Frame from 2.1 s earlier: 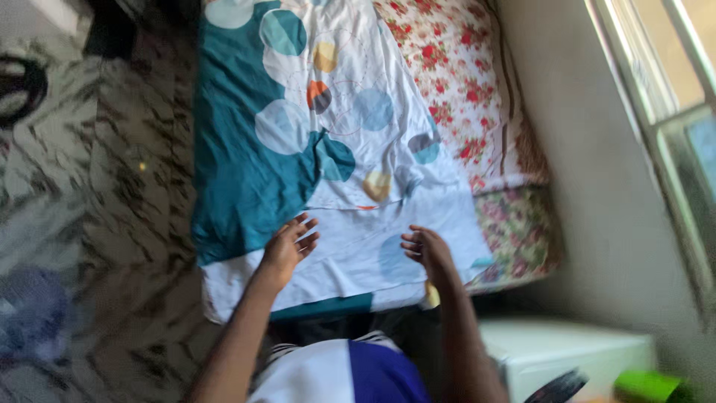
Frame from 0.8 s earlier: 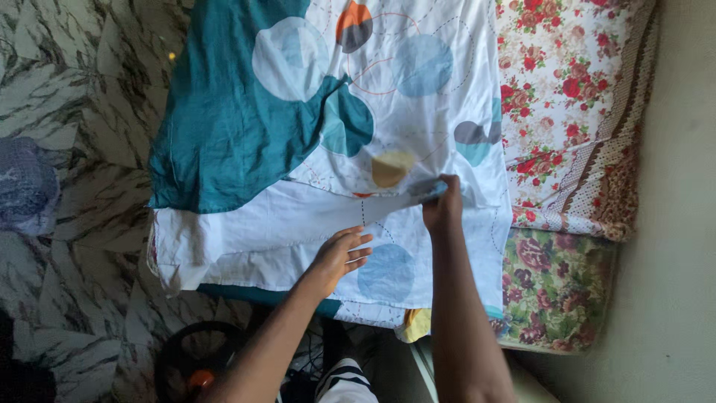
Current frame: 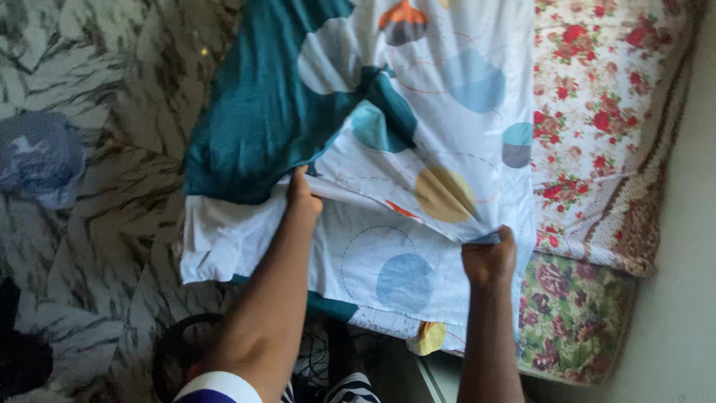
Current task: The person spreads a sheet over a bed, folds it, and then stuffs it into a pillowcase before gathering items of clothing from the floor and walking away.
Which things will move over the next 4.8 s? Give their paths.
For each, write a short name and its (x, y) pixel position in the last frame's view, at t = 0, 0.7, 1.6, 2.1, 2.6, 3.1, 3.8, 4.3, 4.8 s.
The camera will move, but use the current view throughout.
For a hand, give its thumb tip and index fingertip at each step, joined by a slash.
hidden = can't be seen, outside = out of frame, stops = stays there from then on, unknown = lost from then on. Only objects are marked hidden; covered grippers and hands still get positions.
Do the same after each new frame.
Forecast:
teal and white sheet with circles: (375, 123) (383, 123) (384, 112) (403, 101) (421, 117) (378, 154) (363, 155) (481, 172) (481, 172)
left hand: (300, 158)/(312, 155) (211, 139)/(237, 156) (197, 145)/(218, 145) (122, 79)/(153, 57) (185, 195)/(194, 183) (191, 239)/(193, 242) (211, 250)/(204, 247) (241, 220)/(256, 198) (215, 202)/(238, 182)
right hand: (501, 222)/(484, 204) (511, 214)/(502, 205) (519, 230)/(511, 215) (643, 208)/(632, 174) (613, 303)/(602, 267) (518, 288)/(512, 279) (479, 271)/(491, 263) (462, 274)/(450, 257) (491, 328)/(483, 300)

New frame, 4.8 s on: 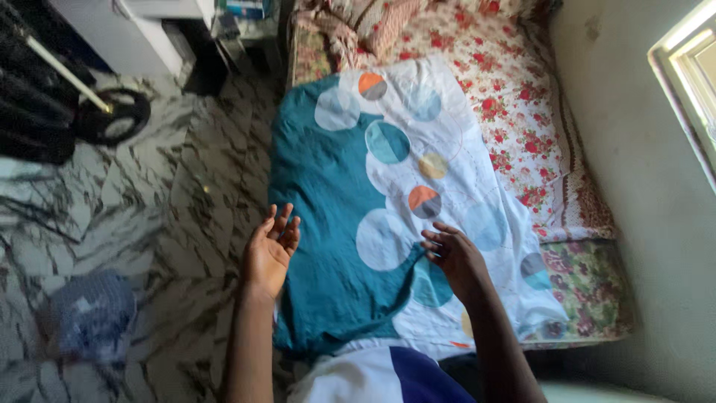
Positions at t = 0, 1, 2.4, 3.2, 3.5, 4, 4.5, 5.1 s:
left hand: (270, 219)/(277, 207) (260, 169)/(270, 156) (165, 106)/(180, 100) (107, 88)/(123, 79) (32, 9)/(48, 3) outside outside outside
right hand: (445, 235)/(436, 226) (429, 187)/(409, 181) (339, 190)/(333, 181) (278, 125)/(270, 123) (230, 64)/(227, 62) (246, 21)/(248, 20) outside outside

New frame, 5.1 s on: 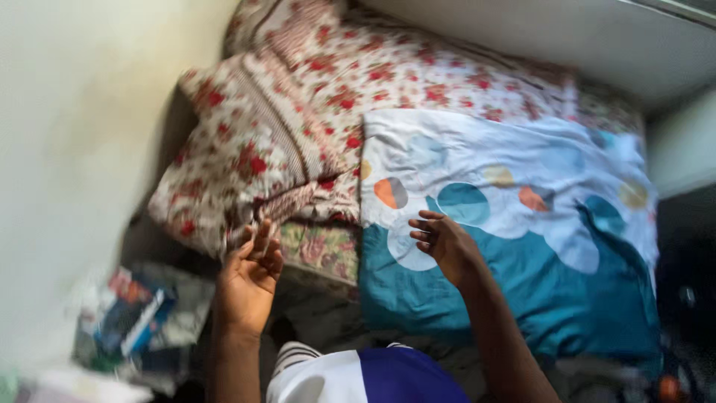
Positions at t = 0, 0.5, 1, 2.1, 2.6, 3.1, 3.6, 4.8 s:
teal and white sheet with circles: (509, 218) (509, 218) (509, 218) (509, 218) (501, 229) (515, 222) (517, 219) (552, 253)
left hand: (249, 244)/(252, 227) (282, 161)/(293, 152) (338, 156)/(351, 154) (418, 179)/(417, 185) (418, 193)/(411, 199) (430, 181)/(428, 185) (424, 140)/(423, 141) (518, 114)/(516, 100)
right hand: (436, 220)/(422, 214) (428, 238)/(422, 232) (450, 241)/(445, 234) (429, 262)/(444, 263) (426, 273)/(435, 272) (445, 281)/(443, 284) (426, 276)/(438, 276) (562, 394)/(567, 391)

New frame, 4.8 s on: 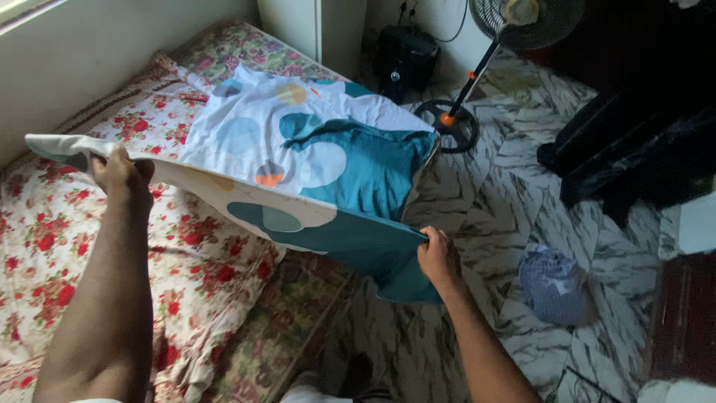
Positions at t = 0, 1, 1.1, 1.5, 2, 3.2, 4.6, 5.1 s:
teal and white sheet with circles: (308, 185) (312, 137) (313, 132) (338, 108) (333, 96) (313, 108) (319, 111) (312, 110)
left hand: (123, 150)/(105, 143) (177, 59)/(173, 61) (182, 50)/(180, 54) (217, 19)/(214, 23) (273, 10)/(265, 9) (260, 157)/(256, 158) (224, 140)/(227, 145) (198, 133)/(205, 141)
right hand: (426, 243)/(424, 237) (431, 110)/(436, 113) (431, 103)/(435, 107) (431, 75)/(436, 80) (433, 62)/(432, 59) (359, 167)/(362, 146) (385, 176)/(384, 159) (416, 174)/(411, 163)

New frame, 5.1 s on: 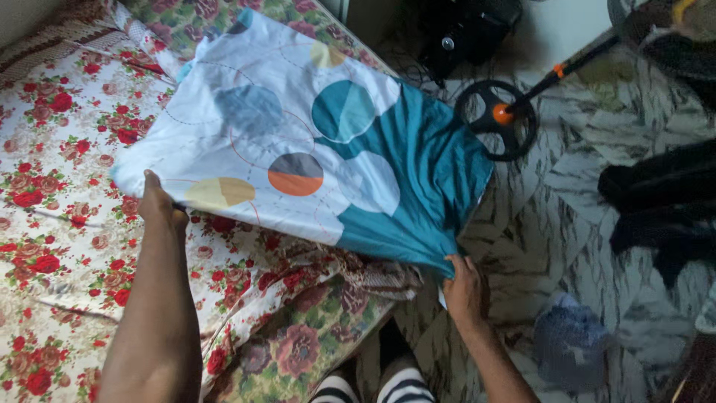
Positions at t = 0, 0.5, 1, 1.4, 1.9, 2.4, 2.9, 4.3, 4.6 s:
teal and white sheet with circles: (319, 151) (309, 184) (320, 159) (338, 131) (338, 139) (327, 136) (338, 131) (145, 267) (183, 311)
left hand: (143, 169)/(158, 171) (104, 204)/(103, 201) (158, 78)/(149, 76) (242, 36)/(234, 31) (285, 154)/(272, 163) (300, 141)/(289, 150) (314, 145)/(315, 146) (137, 339)/(143, 335) (172, 378)/(168, 379)
right hand: (455, 279)/(452, 259) (450, 297)/(446, 275) (476, 213)/(477, 209) (491, 145)/(492, 137) (399, 116)/(406, 103) (348, 103)/(358, 79) (363, 105)/(365, 107) (236, 285)/(250, 278) (261, 313)/(273, 305)

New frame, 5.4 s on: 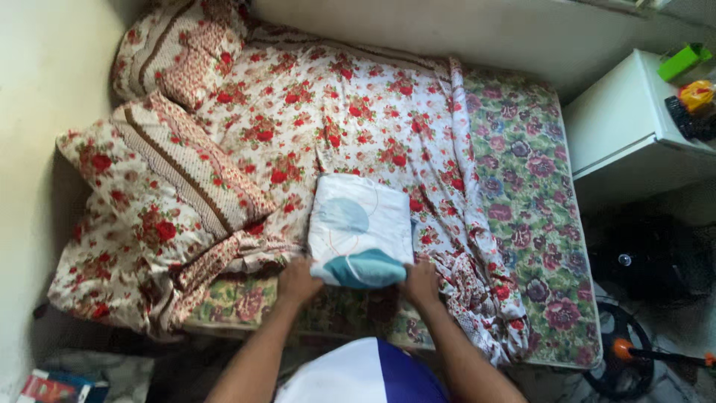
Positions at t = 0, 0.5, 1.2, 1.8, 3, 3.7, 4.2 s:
teal and white sheet with circles: (360, 232) (368, 242) (320, 265) (176, 356) outside (187, 369) (311, 331)
left hand: (320, 278)/(312, 261) (324, 252)/(306, 234) (246, 240)/(254, 233) outside/(61, 368) outside (58, 381)/(90, 342) (247, 315)/(239, 284)
right hand: (402, 283)/(402, 270) (419, 246)/(420, 232) (364, 279)/(356, 252) (230, 315)/(220, 299) (180, 317)/(190, 320) (233, 312)/(232, 301) (352, 277)/(347, 260)

